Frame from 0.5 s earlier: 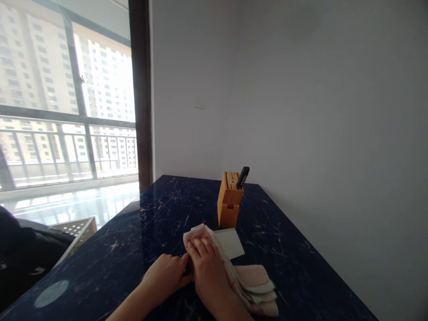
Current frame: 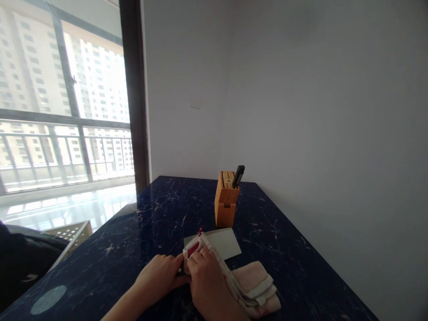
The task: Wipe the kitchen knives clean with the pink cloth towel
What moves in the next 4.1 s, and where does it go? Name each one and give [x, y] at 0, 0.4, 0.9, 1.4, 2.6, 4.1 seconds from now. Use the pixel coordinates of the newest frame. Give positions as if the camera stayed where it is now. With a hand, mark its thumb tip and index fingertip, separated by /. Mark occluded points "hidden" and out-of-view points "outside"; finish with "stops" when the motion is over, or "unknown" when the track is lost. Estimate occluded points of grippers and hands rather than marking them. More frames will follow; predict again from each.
cleaver with black handle: [215, 244] [194, 252] [199, 252] [193, 253] [175, 226] [233, 156]
pink cloth towel: [241, 281] [254, 283] [274, 286] [251, 283] [244, 285] [213, 278]
left hand: [190, 275]/[183, 265] [193, 278]/[182, 267] [194, 277]/[183, 265] [194, 276]/[183, 265] [178, 237]/[186, 244] [194, 278]/[203, 268]
right hand: [192, 269]/[185, 265] [202, 260]/[200, 261] [230, 239]/[226, 239] [207, 250]/[197, 244] [174, 274]/[160, 261] [235, 125]/[238, 134]

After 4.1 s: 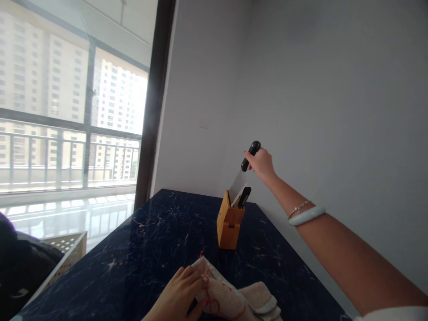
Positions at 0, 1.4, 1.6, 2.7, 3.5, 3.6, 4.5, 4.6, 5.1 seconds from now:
cleaver with black handle: [241, 177] [231, 186] stops
small pointed knife with black handle: [243, 198] [212, 230] [196, 251] [199, 266] [199, 275] stops
pink cloth towel: [231, 297] [229, 303] [229, 303] [259, 291] [257, 292] [259, 292] [257, 294] [262, 295] [264, 294]
left hand: [202, 302]/[211, 291] [190, 252]/[207, 266] [190, 253]/[201, 254] [196, 276]/[197, 285] [197, 287]/[199, 289] stops
right hand: [246, 152]/[247, 159] [214, 249]/[205, 246] [192, 291]/[182, 286] [216, 276]/[209, 272] [213, 280]/[205, 279] [212, 282]/[205, 282] [213, 279]/[206, 277] [217, 275]/[210, 271] [218, 272]/[213, 270]

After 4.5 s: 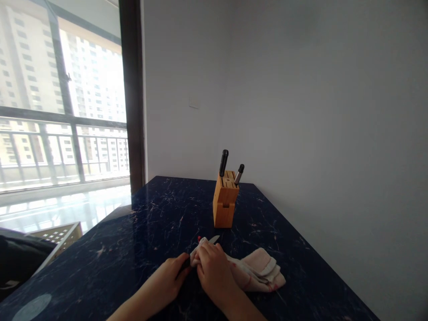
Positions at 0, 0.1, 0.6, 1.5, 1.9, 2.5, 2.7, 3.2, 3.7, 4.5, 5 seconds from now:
small pointed knife with black handle: [195, 255] [197, 255] [196, 254] [197, 254] [197, 255] [197, 254] [197, 254] [197, 254] [196, 254] [197, 254] [191, 242]
pink cloth towel: [249, 270] [254, 271] [257, 269] [259, 269] [259, 270] [259, 270] [259, 270] [259, 270] [257, 270] [262, 270] [273, 274]
left hand: [191, 267]/[196, 267] [191, 266]/[197, 266] [190, 266]/[195, 267] [189, 266]/[194, 267] [189, 266]/[193, 268] [190, 265]/[194, 267] [189, 266]/[194, 267] [190, 266]/[194, 267] [189, 266]/[194, 266] [191, 263]/[194, 269] [187, 250]/[188, 255]
right hand: [206, 257]/[199, 256] [210, 253]/[203, 250] [212, 250]/[206, 249] [213, 249]/[208, 247] [213, 248]/[208, 248] [213, 248]/[209, 245] [214, 249]/[208, 244] [212, 249]/[207, 242] [211, 249]/[207, 245] [217, 243]/[212, 241] [230, 235]/[227, 234]

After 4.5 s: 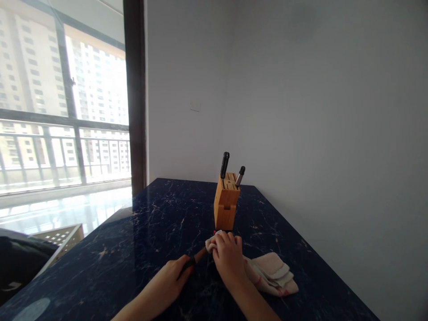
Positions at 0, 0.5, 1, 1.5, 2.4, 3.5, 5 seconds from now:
small pointed knife with black handle: [197, 257] [192, 244] [187, 239] [195, 257] [197, 258] [197, 256] [190, 240]
pink cloth towel: [263, 272] [273, 276] [270, 275] [252, 273] [254, 273] [259, 273] [269, 275]
left hand: [192, 266]/[194, 272] [188, 252]/[188, 258] [187, 248]/[183, 253] [191, 267]/[194, 266] [191, 268]/[195, 267] [190, 268]/[193, 265] [187, 246]/[191, 254]
right hand: [218, 245]/[213, 243] [231, 237]/[227, 236] [226, 239]/[222, 237] [204, 257]/[200, 255] [207, 254]/[203, 251] [211, 251]/[207, 249] [223, 243]/[219, 241]

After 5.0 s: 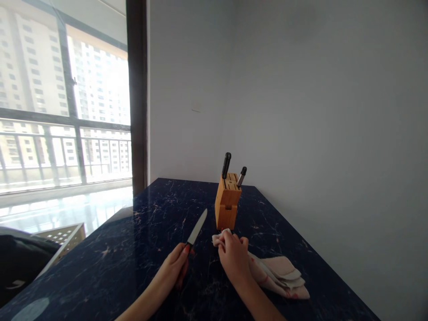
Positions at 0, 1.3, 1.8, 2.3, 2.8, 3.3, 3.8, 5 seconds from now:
small pointed knife with black handle: [192, 239] [182, 242] [181, 242] [187, 247] [188, 250] stops
pink cloth towel: [270, 274] [257, 269] [259, 269] [253, 270] [253, 271] [254, 273] [255, 274] [264, 276]
left hand: [190, 245]/[193, 253] [184, 237]/[193, 234] [182, 237]/[184, 233] [190, 242]/[196, 239] [194, 246]/[200, 245] [196, 248]/[201, 249] [195, 247]/[199, 248] [194, 244]/[198, 246]
right hand: [225, 242]/[220, 240] [202, 255]/[201, 250] [215, 245]/[214, 239] [209, 250]/[206, 251] [207, 254]/[204, 253] [206, 257]/[204, 256] [208, 257]/[206, 257] [215, 254]/[212, 252]

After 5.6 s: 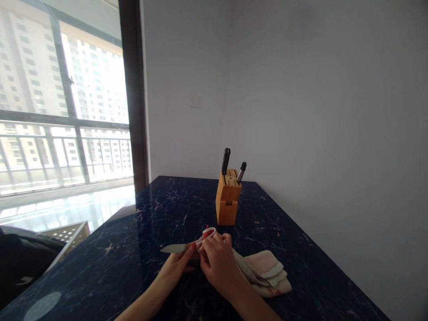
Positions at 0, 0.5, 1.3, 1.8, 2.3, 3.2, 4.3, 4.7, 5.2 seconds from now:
small pointed knife with black handle: [191, 247] [188, 244] [181, 237] [185, 243] [191, 245] [189, 249] stops
pink cloth towel: [255, 271] [258, 272] [264, 272] [261, 271] [261, 272] [261, 272] stops
left hand: [198, 245]/[202, 242] [191, 238]/[197, 239] [181, 233]/[188, 228] [191, 239]/[198, 233] [190, 239]/[188, 260] [191, 242]/[186, 257] [196, 247]/[192, 264] stops
right hand: [205, 253]/[202, 255] [212, 251]/[208, 249] [217, 239]/[218, 218] [202, 248]/[203, 245] [216, 244]/[209, 242] [214, 245]/[210, 243] [207, 258]/[203, 255] [206, 258]/[202, 255] [209, 256]/[205, 252]

